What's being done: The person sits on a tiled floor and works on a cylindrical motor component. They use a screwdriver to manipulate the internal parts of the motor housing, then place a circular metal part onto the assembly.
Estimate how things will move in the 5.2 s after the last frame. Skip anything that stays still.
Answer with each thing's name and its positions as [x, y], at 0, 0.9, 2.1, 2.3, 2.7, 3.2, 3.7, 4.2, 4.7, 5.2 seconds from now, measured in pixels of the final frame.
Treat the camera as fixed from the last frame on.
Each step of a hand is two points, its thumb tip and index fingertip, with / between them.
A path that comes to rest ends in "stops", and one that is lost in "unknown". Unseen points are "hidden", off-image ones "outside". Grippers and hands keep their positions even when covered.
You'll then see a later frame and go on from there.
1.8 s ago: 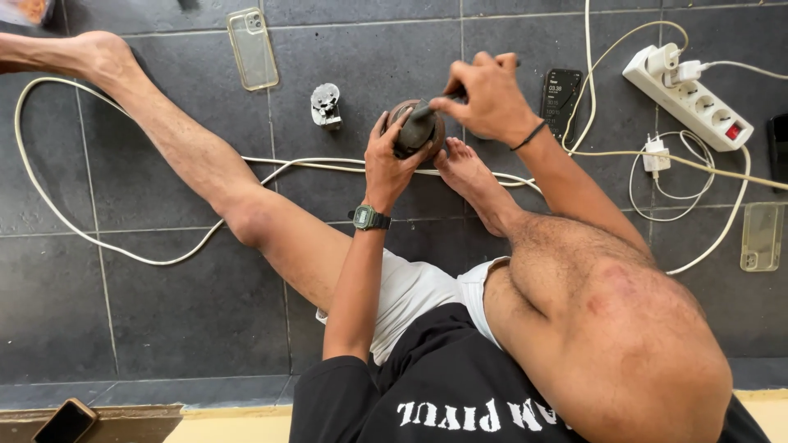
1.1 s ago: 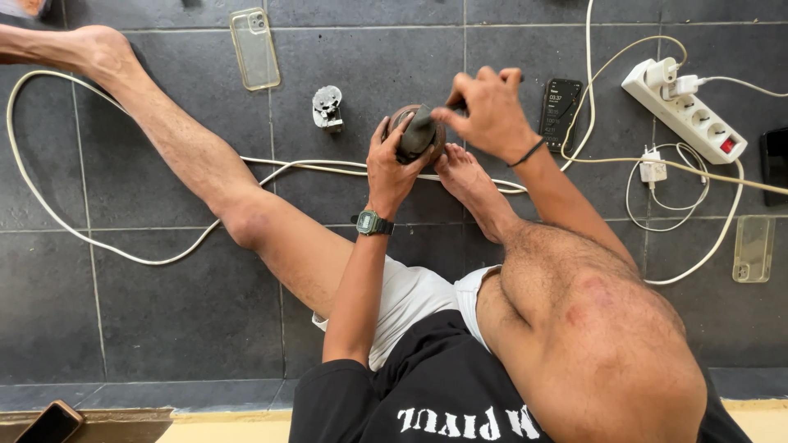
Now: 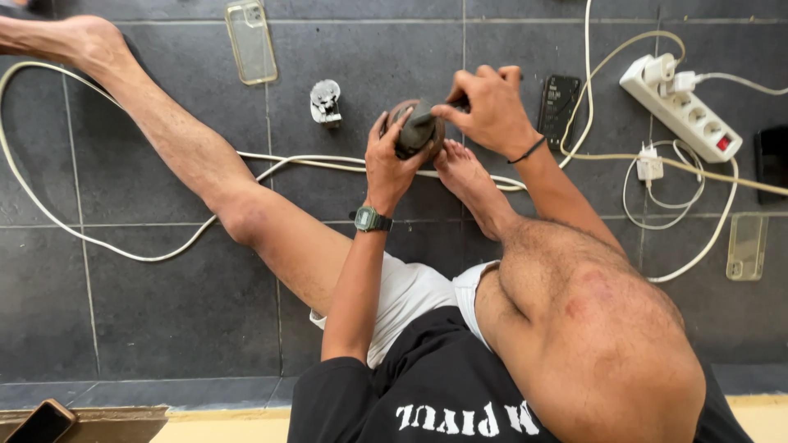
black screwdriver: [468, 100] [472, 106] [466, 109] [472, 100] [466, 111] [469, 97] [467, 88] [459, 82] [447, 90] [448, 88]
right hand: [429, 110]/[456, 107] [428, 118]/[453, 113] [424, 132]/[445, 115] [438, 110]/[462, 108] [433, 128]/[454, 121] [437, 117]/[451, 109] [440, 106]/[452, 95] [431, 102]/[446, 94] [415, 102]/[439, 104] [416, 100]/[437, 106]

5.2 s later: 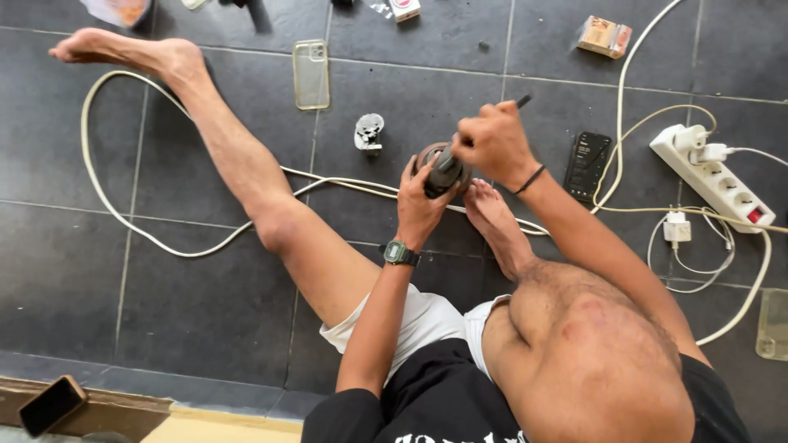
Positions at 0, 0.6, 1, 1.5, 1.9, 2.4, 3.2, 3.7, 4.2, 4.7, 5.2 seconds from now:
right hand: [454, 137]/[473, 145] [455, 131]/[474, 145] [464, 119]/[477, 133] [450, 133]/[464, 145] [465, 116]/[479, 130] [466, 118]/[478, 135] [447, 137]/[466, 151] [464, 120]/[471, 133] [455, 132]/[470, 142] [454, 130]/[466, 144] [464, 115]/[478, 131]

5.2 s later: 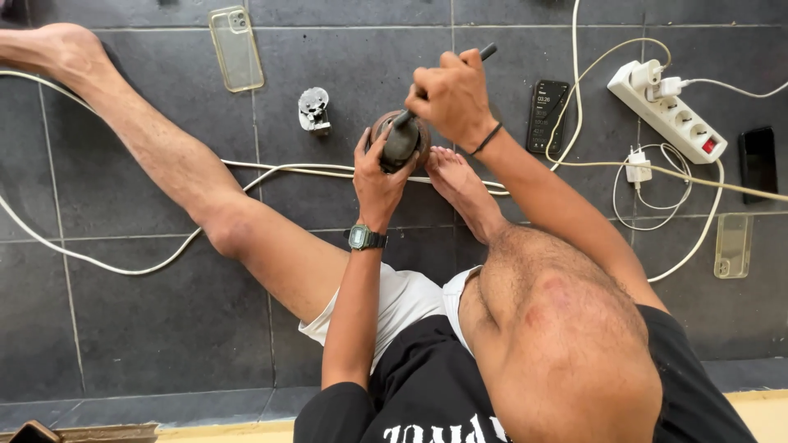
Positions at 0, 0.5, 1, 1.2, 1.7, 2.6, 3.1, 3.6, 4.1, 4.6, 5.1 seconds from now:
black screwdriver: [445, 86] [433, 104] [443, 88] [439, 97] [447, 109] [452, 109] [449, 99] [446, 105] [454, 107] [457, 100] [452, 107]
right hand: [414, 84]/[431, 100] [400, 107]/[421, 124] [414, 87]/[429, 102] [413, 94]/[429, 112] [412, 109]/[432, 129] [416, 112]/[436, 128] [425, 94]/[440, 110] [415, 108]/[433, 125] [425, 106]/[441, 123] [434, 93]/[449, 112] [423, 111]/[442, 126]

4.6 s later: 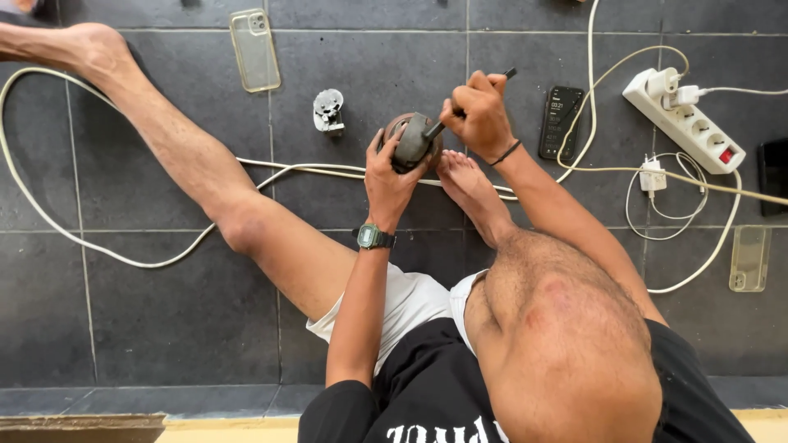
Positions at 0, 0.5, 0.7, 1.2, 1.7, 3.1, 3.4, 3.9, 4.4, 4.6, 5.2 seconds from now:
black screwdriver: [470, 106] [466, 113] [467, 107] [461, 94] [451, 105] [453, 89] [459, 84] [442, 110] [457, 93] [451, 95] [440, 105]
right hand: [448, 98]/[463, 117] [437, 116]/[455, 131] [439, 108]/[451, 124] [435, 94]/[448, 107] [422, 110]/[438, 124] [429, 88]/[442, 104] [431, 86]/[444, 98] [408, 116]/[430, 129] [427, 92]/[443, 106] [428, 96]/[440, 110] [399, 115]/[423, 120]

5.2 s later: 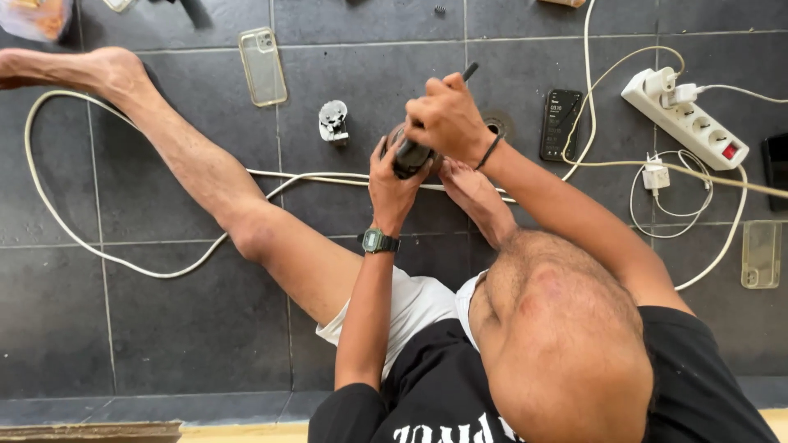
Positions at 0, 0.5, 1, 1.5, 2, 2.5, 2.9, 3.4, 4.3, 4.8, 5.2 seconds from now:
black screwdriver: [441, 108] [450, 104] [458, 97] [442, 114] [459, 93] [443, 111] [452, 98] [443, 115] [449, 118] [453, 102] [452, 112]
right hand: [401, 119]/[424, 124] [424, 108]/[435, 120] [433, 95]/[443, 110] [407, 125]/[427, 134] [433, 91]/[447, 104] [407, 122]/[430, 131] [420, 100]/[432, 114] [404, 122]/[426, 134] [418, 117]/[434, 134] [431, 96]/[444, 113] [420, 113]/[434, 129]

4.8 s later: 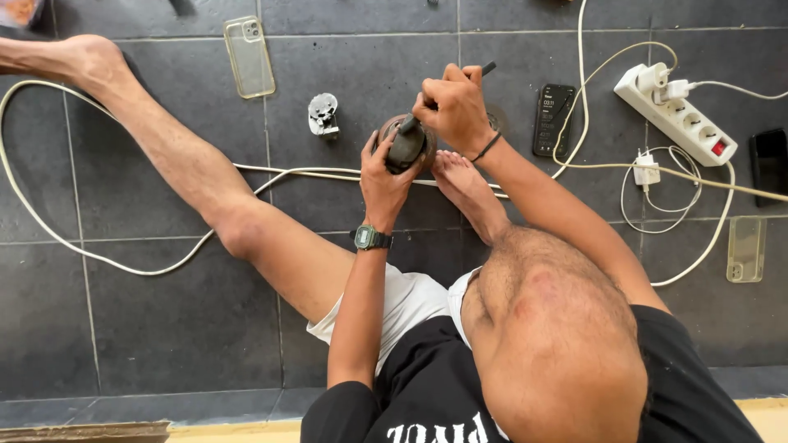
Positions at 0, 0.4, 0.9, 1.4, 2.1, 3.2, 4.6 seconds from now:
right hand: [424, 93]/[438, 110] [413, 110]/[427, 127] [432, 99]/[449, 111] [412, 118]/[433, 131] [413, 102]/[431, 113] [413, 95]/[431, 105] [416, 107]/[430, 122]

